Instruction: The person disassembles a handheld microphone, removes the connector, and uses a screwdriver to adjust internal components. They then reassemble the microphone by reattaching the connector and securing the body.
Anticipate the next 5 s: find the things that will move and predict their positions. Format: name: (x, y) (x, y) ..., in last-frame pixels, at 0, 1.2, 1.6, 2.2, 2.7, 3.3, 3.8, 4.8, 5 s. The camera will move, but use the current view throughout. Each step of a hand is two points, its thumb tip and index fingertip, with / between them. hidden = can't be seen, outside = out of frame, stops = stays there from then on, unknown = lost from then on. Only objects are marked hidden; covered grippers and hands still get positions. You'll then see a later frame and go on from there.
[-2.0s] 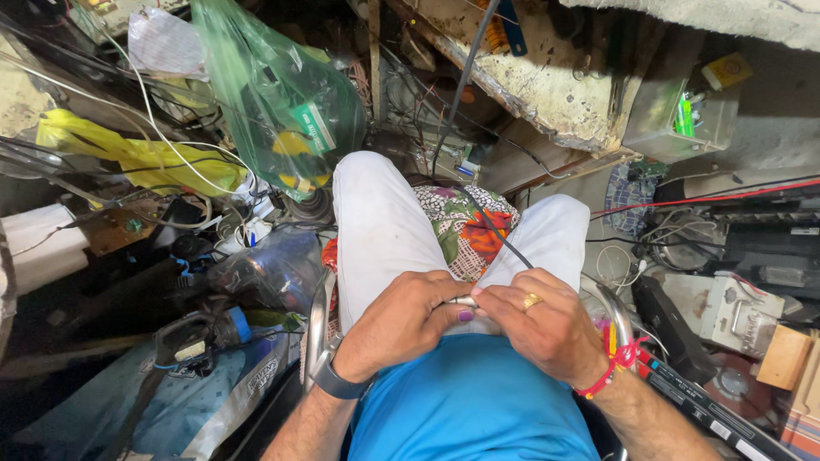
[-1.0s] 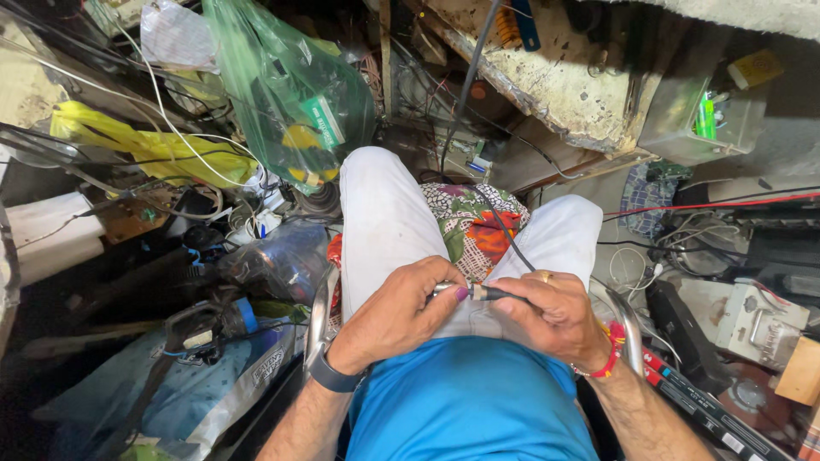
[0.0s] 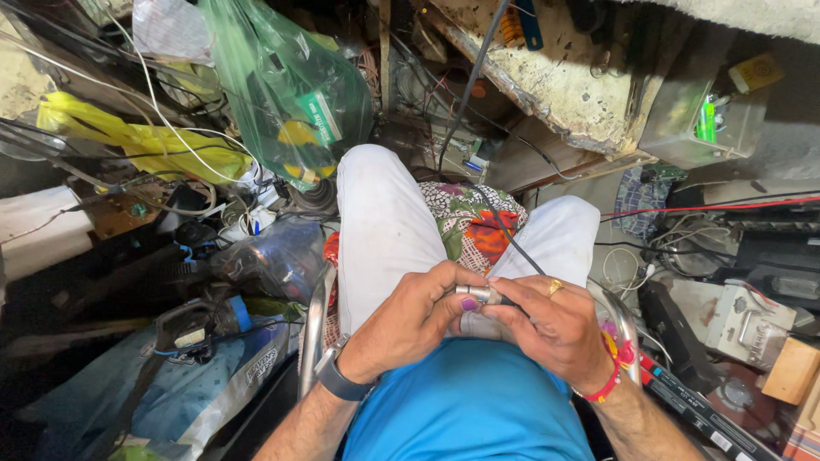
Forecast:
metal XLR connector on black cable: (488, 296) (500, 291) (496, 288) (498, 286) (500, 293) (500, 288) (496, 295) (523, 326) (537, 346)
left hand: (471, 299)/(484, 282) (483, 287)/(483, 295) (483, 292)/(488, 282) (481, 288)/(484, 280) (483, 302)/(488, 282) (483, 298)/(484, 278) (480, 308)/(484, 286) (493, 338)/(528, 312) (518, 352)/(549, 329)
right hand: (490, 310)/(498, 281) (500, 297)/(511, 279) (498, 295)/(501, 284) (500, 295)/(510, 272) (497, 300)/(505, 295) (501, 303)/(510, 281) (506, 303)/(496, 291) (534, 329)/(531, 336) (544, 324)/(534, 361)

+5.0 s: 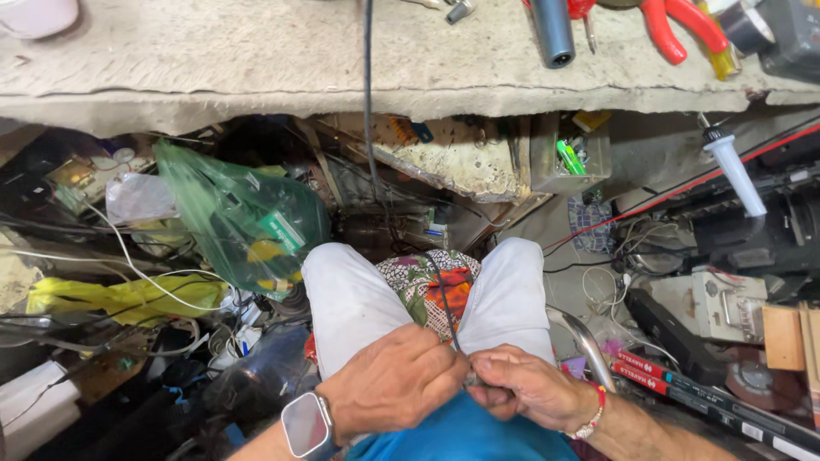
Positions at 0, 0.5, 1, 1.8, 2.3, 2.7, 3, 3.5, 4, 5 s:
handheld microphone with silver grille and blue ring: (551, 26) (551, 26) (552, 37) (418, 263) (419, 273) (403, 278) (406, 278) (406, 270) (414, 266) (449, 382)
metal XLR connector on black cable: (471, 376) (529, 284) (526, 289) (514, 326) (513, 335) (498, 342) (495, 346) (482, 337) (451, 350) (434, 371)
left hand: (445, 385)/(461, 358) (570, 3)/(531, 11) outside (424, 269)/(438, 263) (432, 296)/(440, 253) (439, 320)/(437, 267) (438, 323)/(443, 274) (448, 320)/(456, 274) (426, 279)/(437, 246) (504, 448)/(529, 434)
right hand: (481, 355)/(486, 392) (569, 289)/(510, 278) (544, 297)/(503, 287) (525, 342)/(509, 310) (530, 345)/(500, 326) (508, 354)/(490, 334) (498, 356)/(479, 340) (484, 348)/(466, 334) (476, 376)/(454, 309) (488, 286)/(502, 260)

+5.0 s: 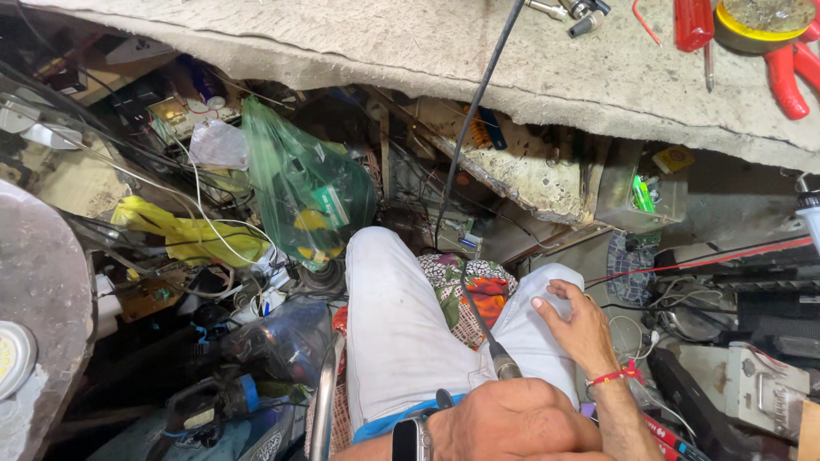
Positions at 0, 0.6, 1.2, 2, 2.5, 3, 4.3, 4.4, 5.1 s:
handheld microphone with silver grille and blue ring: (512, 382) (528, 370) (521, 382) (435, 243) (418, 259) (391, 255) (389, 250) (395, 249) (371, 244)
metal XLR connector on black cable: (505, 366) (519, 357) (514, 372) (492, 331) (490, 339) (469, 326) (465, 338) (470, 340) (464, 334)
left hand: (567, 459)/(604, 451) (576, 451)/(608, 446) (567, 445)/(596, 451) (428, 246)/(436, 211) (372, 234)/(433, 231) (335, 233)/(399, 225) (306, 252)/(409, 211) (314, 252)/(416, 213) (306, 223)/(383, 217)
right hand: (536, 304)/(554, 281) (529, 308)/(548, 283) (531, 310)/(551, 283) (498, 337)/(471, 344) (482, 347)/(482, 352) (460, 336)/(468, 340) (464, 357)/(466, 333) (468, 356)/(464, 333) (470, 346)/(466, 338)

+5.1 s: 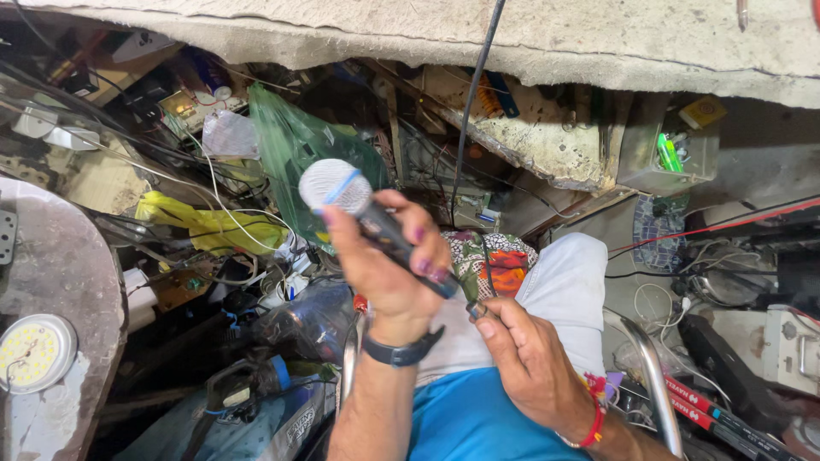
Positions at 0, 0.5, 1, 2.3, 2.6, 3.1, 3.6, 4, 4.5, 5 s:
handheld microphone with silver grille and blue ring: (378, 227) (372, 225) (377, 226) (425, 244) (465, 275) (468, 262) (415, 238) (402, 235) (403, 234) (393, 231)
metal XLR connector on black cable: (478, 312) (462, 303) (460, 295) (500, 317) (500, 317) (499, 318) (498, 319) (494, 317) (495, 313) (486, 307)
left hand: (311, 210)/(388, 199) (313, 202)/(371, 198) (321, 203)/(378, 195) (418, 270)/(422, 198) (494, 312)/(458, 221) (497, 289)/(466, 225) (417, 255)/(434, 214) (452, 227)/(439, 225) (450, 231)/(437, 225) (433, 224)/(422, 224)
right hand: (485, 324)/(480, 317) (467, 323)/(465, 290) (458, 310)/(452, 286) (491, 323)/(488, 290) (511, 327)/(506, 294) (515, 324)/(511, 292) (493, 338)/(489, 313) (489, 325)/(492, 308) (489, 322)/(488, 312) (482, 322)/(482, 308)

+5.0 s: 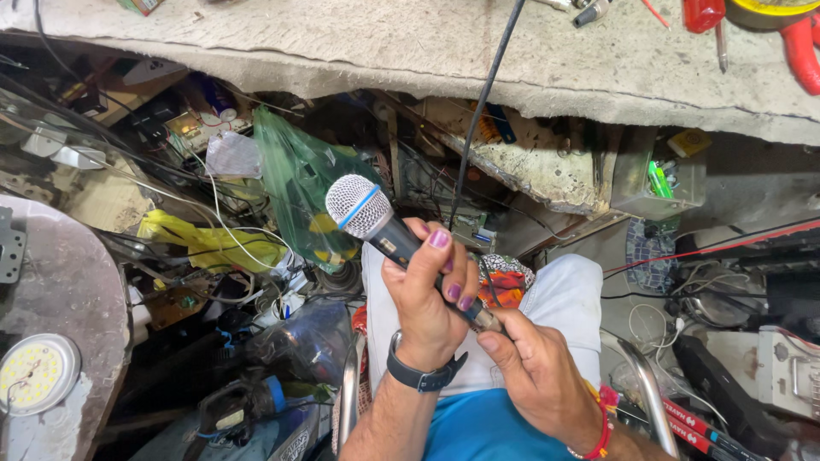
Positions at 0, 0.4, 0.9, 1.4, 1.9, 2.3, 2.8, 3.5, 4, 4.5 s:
handheld microphone with silver grille and blue ring: (398, 246) (405, 236) (484, 286) (474, 357) (451, 373) (513, 375) (522, 383) (525, 397) (527, 395) (510, 379)
metal XLR connector on black cable: (487, 321) (481, 310) (572, 324) (554, 392) (604, 396) (599, 397) (587, 387) (575, 406) (571, 404) (560, 376)
left hand: (438, 239)/(426, 239) (415, 218)/(418, 221) (484, 283)/(500, 284) (529, 402)/(516, 357) (517, 396)/(494, 376) (565, 393)/(570, 343) (559, 418)/(558, 372) (555, 420)/(561, 374) (552, 414)/(546, 385) (545, 386)/(550, 356)
right hand: (483, 336)/(483, 323) (484, 339)/(483, 304) (584, 336)/(576, 312) (552, 407)/(544, 382) (607, 412)/(590, 394) (601, 416)/(588, 403) (589, 414)/(591, 376) (576, 429)/(575, 397) (572, 421)/(566, 393) (561, 406)/(559, 358)

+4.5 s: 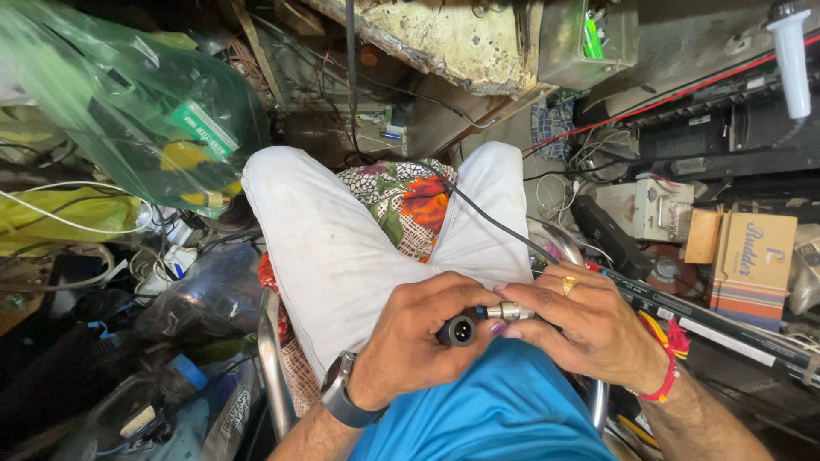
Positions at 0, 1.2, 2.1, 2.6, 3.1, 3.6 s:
handheld microphone with silver grille and blue ring: (455, 332) (429, 321) (443, 313) (408, 295) (372, 301) (372, 312)
metal XLR connector on black cable: (509, 311) (500, 299) (489, 285) (426, 231) (377, 226) (365, 234)
left hand: (495, 330)/(498, 295) (485, 328)/(481, 278) (476, 300)/(472, 267) (422, 252)/(436, 236) (369, 235)/(388, 223) (373, 248)/(381, 228)
right hand: (511, 338)/(504, 289) (505, 314)/(501, 283) (509, 298)/(484, 282) (524, 242)/(498, 231) (654, 115)/(638, 108) outside

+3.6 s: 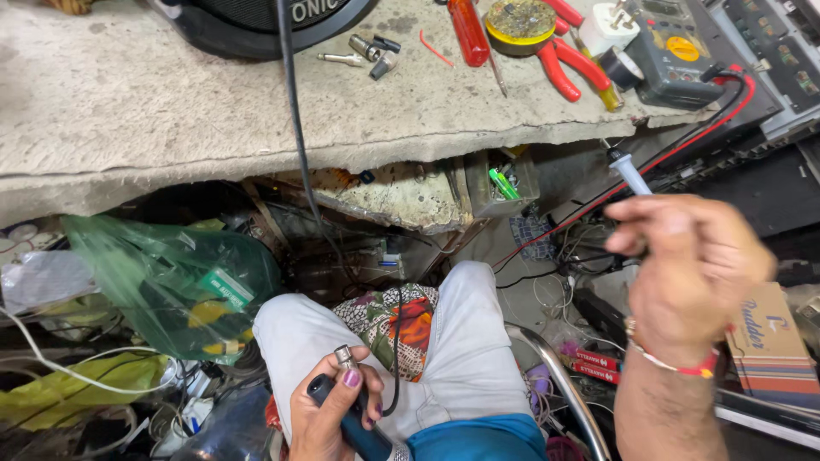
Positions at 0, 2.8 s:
handheld microphone with silver grille and blue ring: (359, 429) outside
left hand: (353, 371)/(362, 352) outside

